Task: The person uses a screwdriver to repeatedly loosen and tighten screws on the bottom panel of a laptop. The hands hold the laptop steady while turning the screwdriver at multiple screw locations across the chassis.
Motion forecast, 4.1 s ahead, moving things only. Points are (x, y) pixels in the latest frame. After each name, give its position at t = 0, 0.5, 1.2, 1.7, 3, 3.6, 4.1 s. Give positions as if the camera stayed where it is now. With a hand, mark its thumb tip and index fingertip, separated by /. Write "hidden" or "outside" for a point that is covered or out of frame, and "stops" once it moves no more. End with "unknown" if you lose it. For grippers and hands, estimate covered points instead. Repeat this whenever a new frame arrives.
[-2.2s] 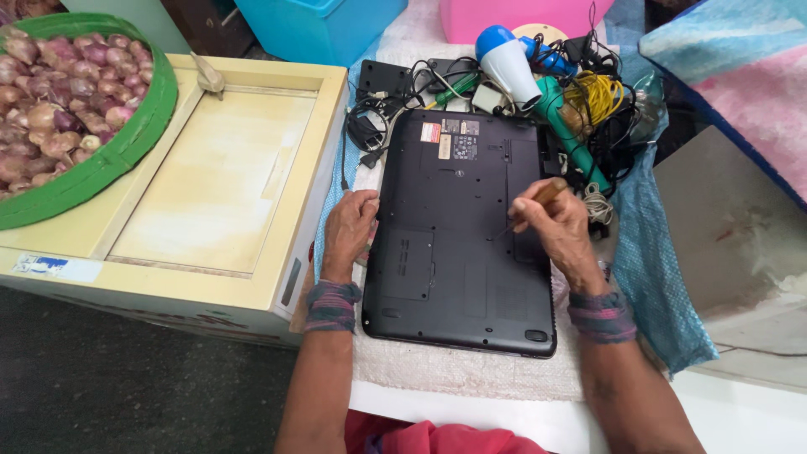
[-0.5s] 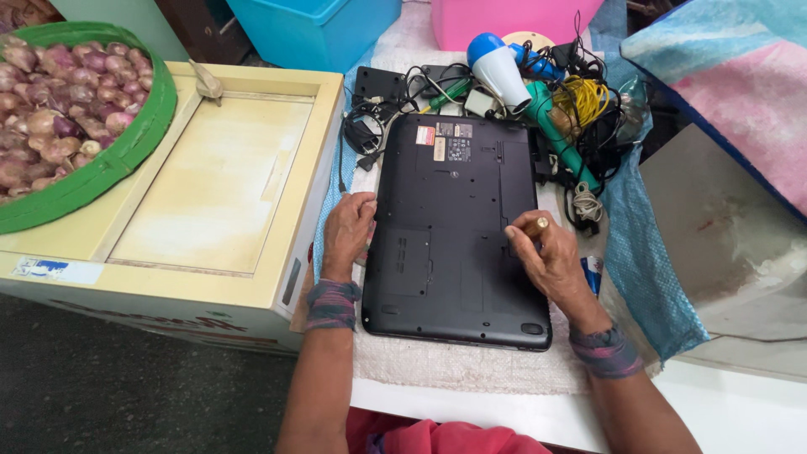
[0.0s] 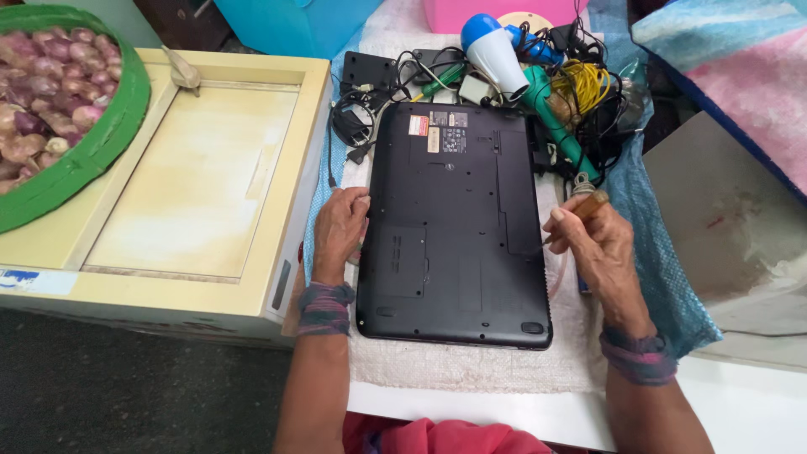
wooden-handled screwdriver: (576, 214) (562, 227) (567, 226) (565, 233) (444, 275) (430, 320) (514, 289)
right hand: (561, 211)/(558, 217) (544, 228)/(550, 232) (561, 222)/(554, 226) (549, 233)/(546, 236) (429, 286)/(426, 282) (419, 335)/(420, 329) (508, 296)/(525, 317)

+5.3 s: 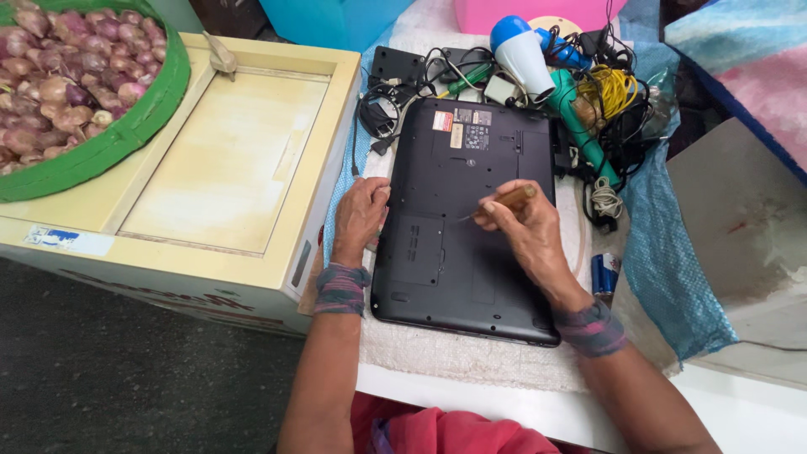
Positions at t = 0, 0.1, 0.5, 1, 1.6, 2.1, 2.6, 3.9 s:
wooden-handled screwdriver: (497, 203) (494, 199) (477, 197) (484, 190) (483, 167) (450, 184) (438, 181) (456, 166)
right hand: (492, 204)/(498, 191) (487, 200)/(496, 186) (466, 202)/(471, 190) (473, 191)/(480, 184) (486, 160)/(487, 157) (450, 179)/(449, 176) (438, 182)/(436, 176) (453, 162)/(455, 157)

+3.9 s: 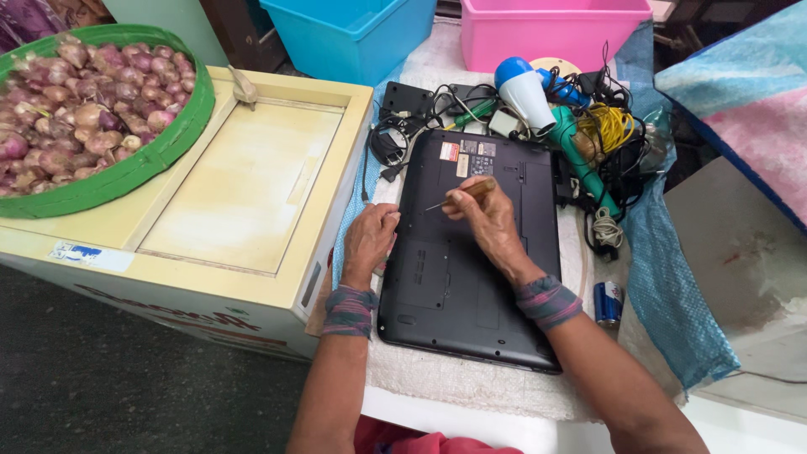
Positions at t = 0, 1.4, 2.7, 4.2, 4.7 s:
wooden-handled screwdriver: (462, 195) (475, 201) (490, 212) (487, 213) (493, 207)
right hand: (458, 192)/(461, 188) (475, 196)/(475, 193) (488, 208)/(486, 210) (482, 207)/(483, 208) (494, 195)/(488, 202)

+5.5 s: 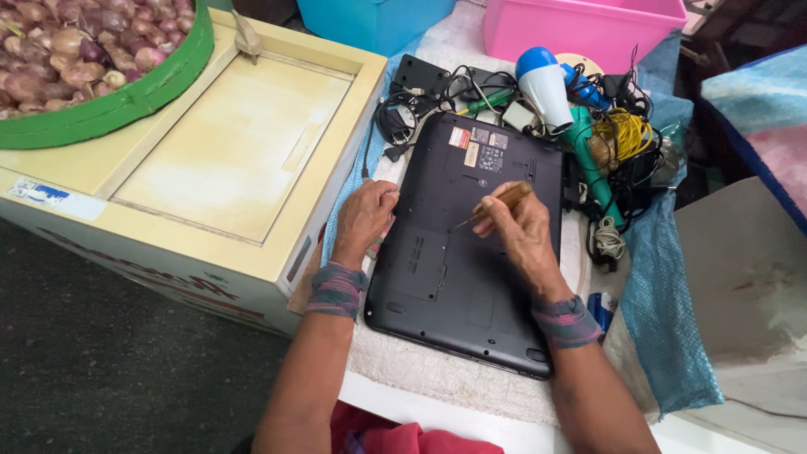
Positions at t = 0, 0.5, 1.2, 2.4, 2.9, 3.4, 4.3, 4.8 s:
wooden-handled screwdriver: (493, 206) (503, 201) (504, 203) (501, 203) (560, 216) (559, 239) (557, 240) (565, 237)
right hand: (491, 198)/(491, 198) (505, 188)/(504, 191) (508, 188)/(505, 192) (493, 197)/(495, 199) (567, 201)/(558, 207) (562, 228)/(561, 224) (558, 228)/(549, 232) (569, 225)/(564, 225)

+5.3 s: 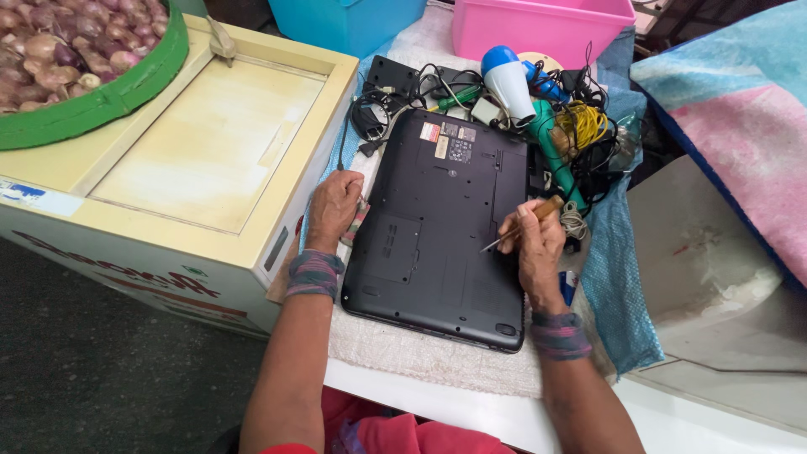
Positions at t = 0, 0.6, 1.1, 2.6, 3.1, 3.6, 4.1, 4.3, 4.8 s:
wooden-handled screwdriver: (525, 223) (528, 220) (520, 217) (531, 218) (542, 216) (517, 221) (544, 217) (533, 217) (538, 220)
right hand: (525, 208)/(521, 210) (534, 201)/(525, 208) (523, 205)/(518, 208) (524, 211)/(526, 204) (541, 205)/(537, 207) (509, 214)/(506, 217) (545, 204)/(537, 206) (529, 206)/(522, 209) (538, 202)/(531, 209)

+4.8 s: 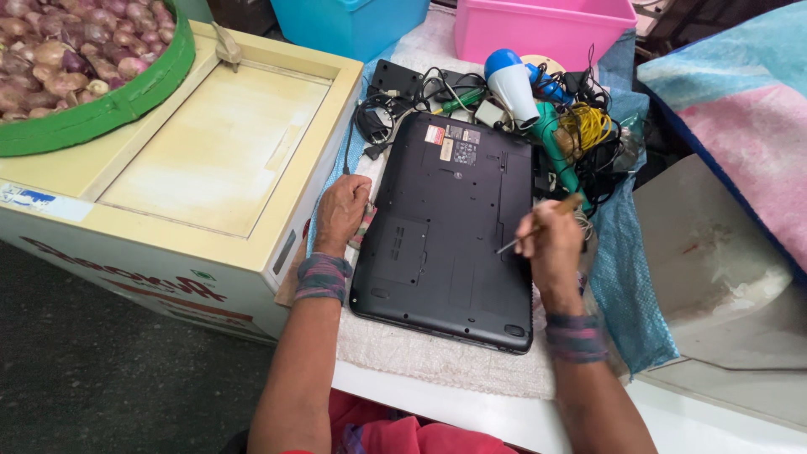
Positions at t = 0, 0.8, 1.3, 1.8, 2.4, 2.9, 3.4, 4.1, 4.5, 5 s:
wooden-handled screwdriver: (543, 222) (531, 220) (527, 220) (523, 219) (466, 250) (453, 261) (453, 250) (545, 185) (536, 185) (533, 183)
left hand: (365, 184)/(367, 182) (364, 184)/(367, 183) (364, 185)/(366, 182) (365, 185)/(366, 183) (365, 186)/(368, 183) (365, 186)/(367, 183) (365, 185)/(367, 183) (374, 174)/(380, 178) stops
right hand: (544, 205)/(537, 212) (534, 214)/(536, 204) (524, 210)/(527, 207) (525, 211)/(522, 212) (458, 254)/(458, 243) (446, 268)/(446, 257) (446, 249)/(446, 251) (537, 177)/(533, 182) (523, 179)/(522, 183) (531, 178)/(527, 182)

